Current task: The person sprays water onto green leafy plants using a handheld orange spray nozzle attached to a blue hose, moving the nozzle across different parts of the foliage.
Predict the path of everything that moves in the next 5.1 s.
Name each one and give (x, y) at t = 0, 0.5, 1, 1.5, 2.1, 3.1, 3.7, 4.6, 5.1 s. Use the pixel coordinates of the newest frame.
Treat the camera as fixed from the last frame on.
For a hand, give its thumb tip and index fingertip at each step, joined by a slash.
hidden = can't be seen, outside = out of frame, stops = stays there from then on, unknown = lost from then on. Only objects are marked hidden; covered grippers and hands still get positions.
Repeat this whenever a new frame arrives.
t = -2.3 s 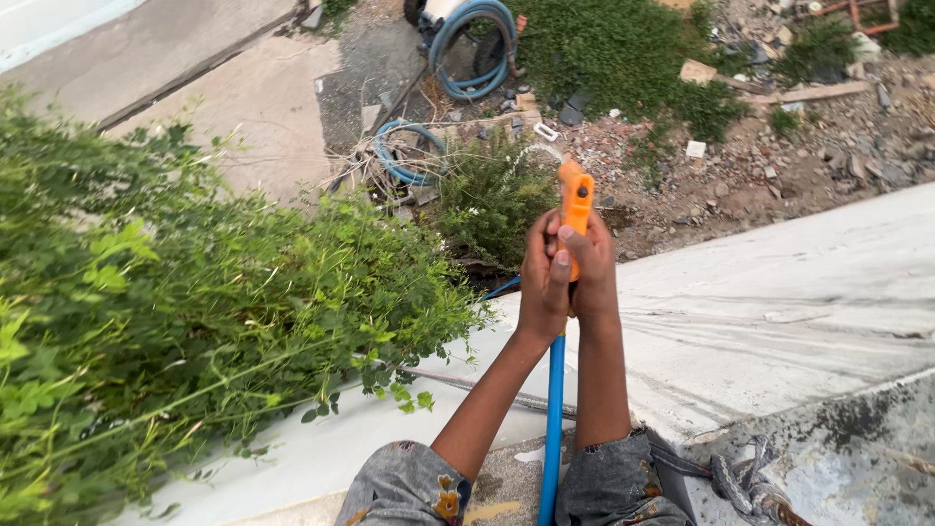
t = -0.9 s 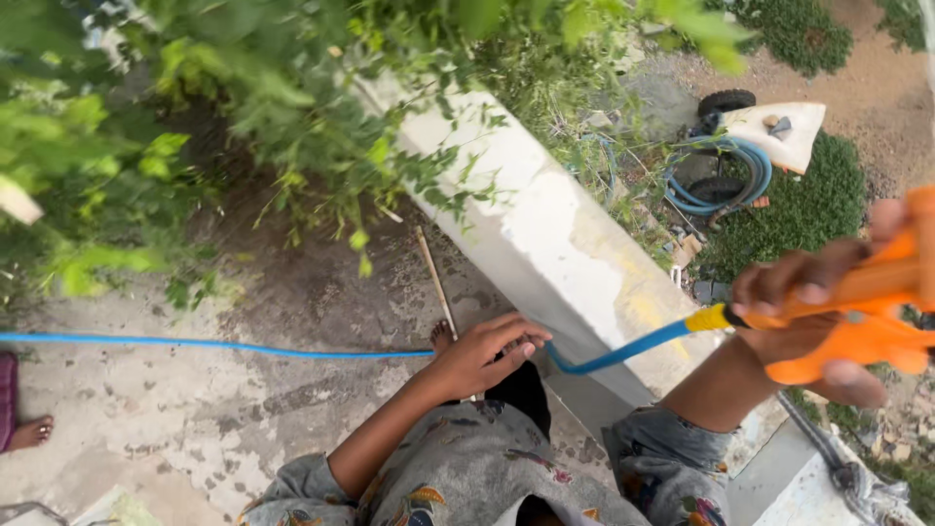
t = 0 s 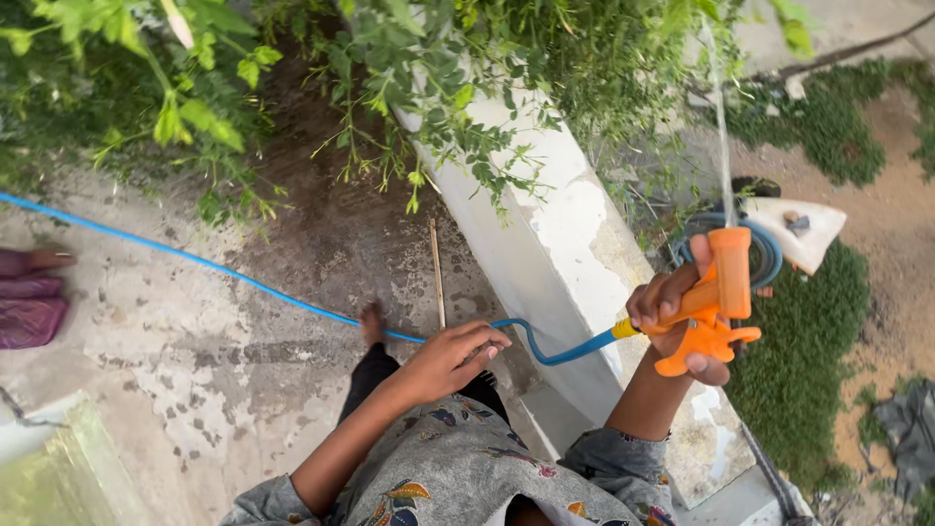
orange spray nozzle: (709, 297) (656, 291) (455, 276) (244, 261) (217, 334) (169, 419) (0, 303) outside outside
blue garden hose: (380, 332) (332, 319) (167, 244) (25, 208) outside outside outside outside outside
left hand: (496, 353)/(506, 344) (448, 330)/(457, 319) (332, 289)/(352, 279) (316, 307)/(333, 294) (237, 369)/(256, 375) (186, 424)/(226, 388) (43, 388)/(69, 374) outside outside
right hand: (696, 355)/(704, 238) (658, 348)/(642, 240) (443, 324)/(446, 230) (205, 322)/(233, 257) (139, 397)/(234, 303) (126, 491)/(178, 377) outside/(25, 273) outside outside

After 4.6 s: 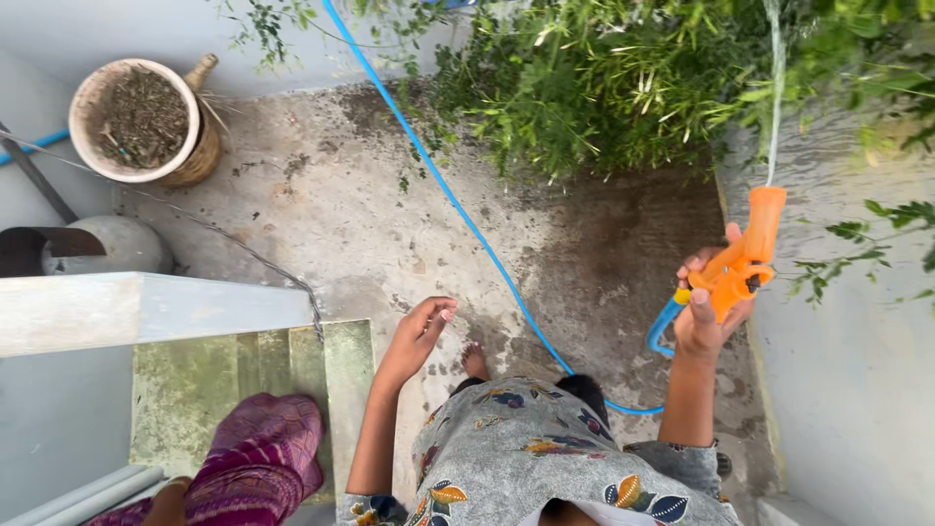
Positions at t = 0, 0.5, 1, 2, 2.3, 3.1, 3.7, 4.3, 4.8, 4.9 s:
orange spray nozzle: (738, 260) (773, 162) (734, 78) (718, 111) (714, 119) hidden hidden (851, 179) (808, 197) (838, 231)
blue garden hose: (511, 289) (477, 227) (454, 142) (389, 35) (399, 57) (420, 119) (443, 115) (470, 114) (484, 134) (511, 159)
left hand: (446, 314)/(449, 304) (450, 215)/(453, 208) (348, 38)/(355, 31) outside outside (352, 26)/(355, 40) (347, 29)/(351, 41) (430, 131)/(428, 131) (601, 187)/(629, 189) (671, 213)/(720, 210)
right hand: (698, 291)/(737, 230) (738, 192)/(761, 134) (703, 107)/(721, 63) (721, 81)/(707, 96) (729, 100)/(730, 114) (851, 170)/(854, 143) (860, 214)/(885, 184) (808, 196)/(859, 158) (749, 199)/(776, 189) (778, 224)/(809, 215)

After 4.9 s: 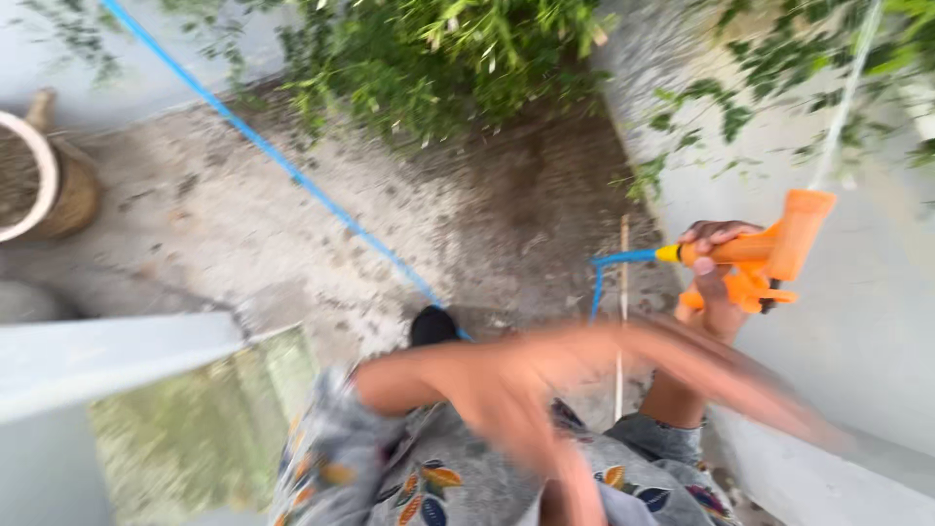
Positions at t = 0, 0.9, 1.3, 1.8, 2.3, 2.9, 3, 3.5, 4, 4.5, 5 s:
orange spray nozzle: (760, 256) (912, 319) (809, 291) (797, 335) (791, 361) (831, 372) (821, 373) (790, 351) (799, 320) (737, 300) (795, 321)
blue garden hose: (387, 254) (408, 186) (324, 206) (394, 275) (437, 352) (473, 351) (465, 356) (408, 334) (370, 335) stops
left hand: (579, 400)/(634, 354) (583, 218)/(588, 166) (556, 266)/(595, 167) (687, 431)/(749, 307) (632, 361)/(637, 305) (605, 365)/(611, 347) (614, 370)/(621, 350) (611, 378)/(623, 358) (646, 382)/(654, 324) (628, 372)/(637, 334) (642, 356)/(656, 322)
right hand: (697, 256)/(726, 237) (803, 312)/(844, 294) (726, 303)/(777, 273) (715, 339)/(775, 314) (727, 371)/(759, 345) (762, 376)/(797, 352) (755, 378)/(789, 353) (740, 349)/(753, 325) (741, 312)/(762, 292) (684, 309)/(697, 275) (749, 317)/(758, 291)

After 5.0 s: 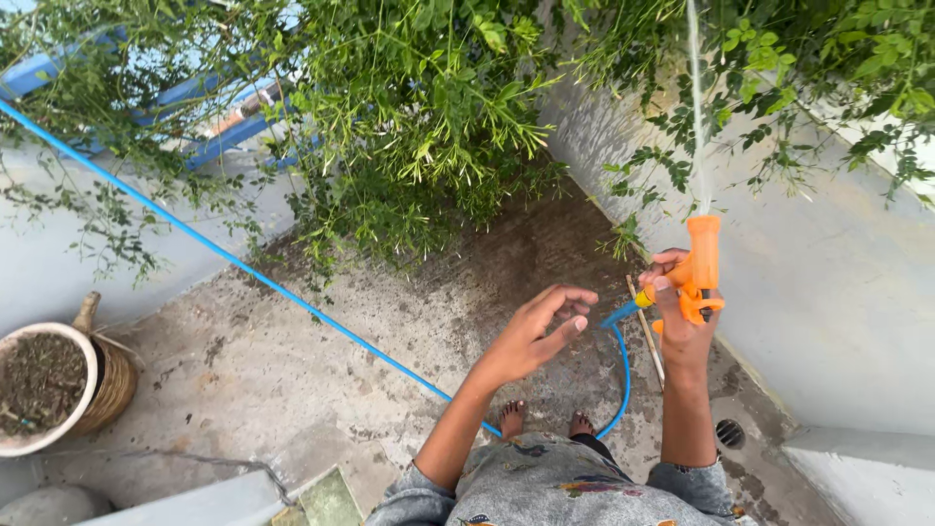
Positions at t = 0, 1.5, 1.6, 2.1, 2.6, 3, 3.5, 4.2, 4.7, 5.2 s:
orange spray nozzle: (692, 273) (683, 275) (683, 277) (682, 277) (695, 280) (733, 296) (823, 313) (849, 308) (914, 313) (883, 321)
blue garden hose: (380, 354) (387, 347) (387, 347) (388, 344) (388, 346) (398, 347) (429, 360) (475, 373) stops
left hand: (585, 322)/(592, 298) (552, 280)/(562, 261) (553, 281)/(562, 263) (554, 281)/(563, 264) (558, 283)/(568, 264) (569, 284)/(580, 267) (610, 283)/(622, 266) (658, 289)/(667, 270) (660, 292)/(670, 275) (664, 293)/(673, 277)
right hand: (658, 279)/(661, 261) (654, 282)/(655, 267) (654, 282)/(654, 267) (653, 282)/(653, 268) (663, 287)/(666, 270) (693, 299)/(698, 279) (781, 310)/(783, 293) (806, 316)/(801, 292) (864, 317)/(860, 301) (845, 327)/(839, 304)

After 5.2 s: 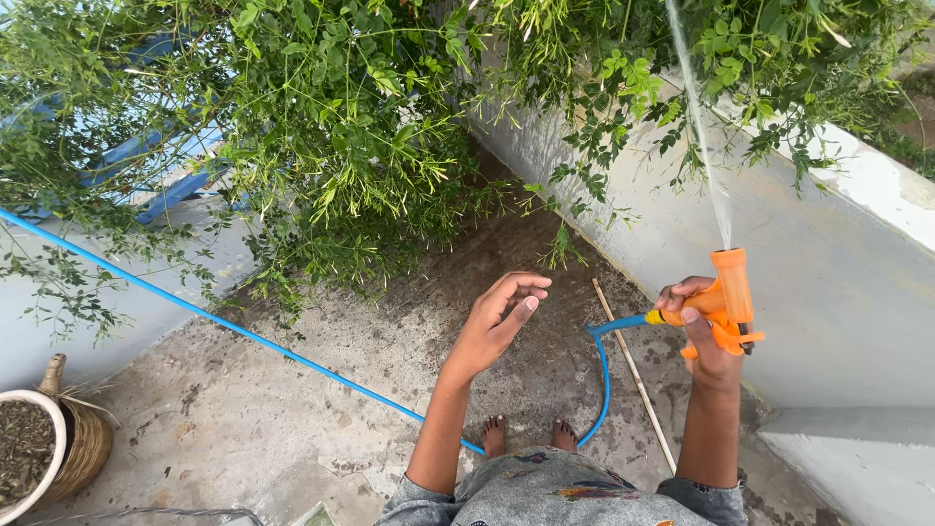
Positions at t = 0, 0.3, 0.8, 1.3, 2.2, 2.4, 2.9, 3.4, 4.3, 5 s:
orange spray nozzle: (723, 301) (770, 301) (707, 294) (707, 271) (738, 250) (768, 244) (772, 246) (673, 243) (696, 223) (741, 235)
left hand: (537, 300)/(547, 284) (535, 300)/(545, 283) (537, 293)/(546, 275) (529, 298)/(539, 280) (526, 299)/(536, 283) (526, 300)/(536, 284) (528, 302)/(537, 285) (526, 303)/(535, 286) (516, 303)/(525, 285) (536, 307)/(544, 291)
right hand: (694, 311)/(690, 290) (732, 308)/(732, 291) (676, 300)/(678, 284) (672, 282)/(671, 262) (703, 255)/(705, 243) (732, 252)/(731, 242) (730, 252)/(729, 245) (640, 256)/(643, 243) (666, 244)/(660, 236) (715, 240)/(714, 233)

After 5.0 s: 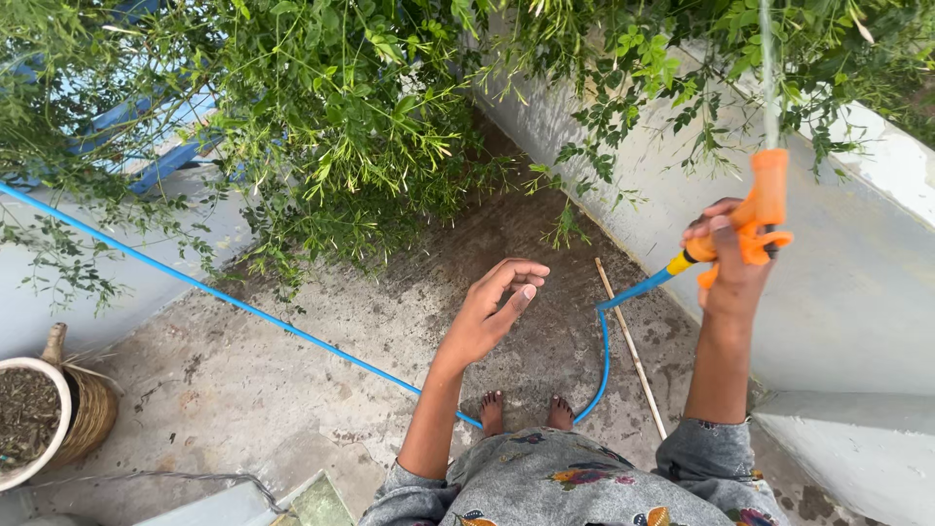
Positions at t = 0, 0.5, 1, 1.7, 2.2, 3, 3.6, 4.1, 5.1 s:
orange spray nozzle: (751, 215) (823, 250) (712, 251) (791, 249) (670, 235) (627, 211) (574, 237) (596, 229) (605, 233)
blue garden hose: (380, 373) (383, 373) (389, 369) (387, 375) (367, 373) (347, 391) (349, 389) (349, 393) (348, 397)
left hand: (535, 288)/(544, 271) (542, 290)/(552, 273) (554, 293)/(564, 276) (540, 291)/(550, 274) (498, 294)/(504, 275) (442, 306)/(446, 286) (445, 305)/(449, 287) (451, 307)/(453, 287) (443, 319)/(446, 300)
right hand: (724, 219)/(722, 212) (797, 243)/(793, 239) (692, 259)/(689, 251) (765, 251)/(764, 247) (647, 263)/(644, 255) (598, 224)/(597, 213) (562, 265)/(557, 257) (574, 254)/(575, 241) (586, 246)/(590, 238)

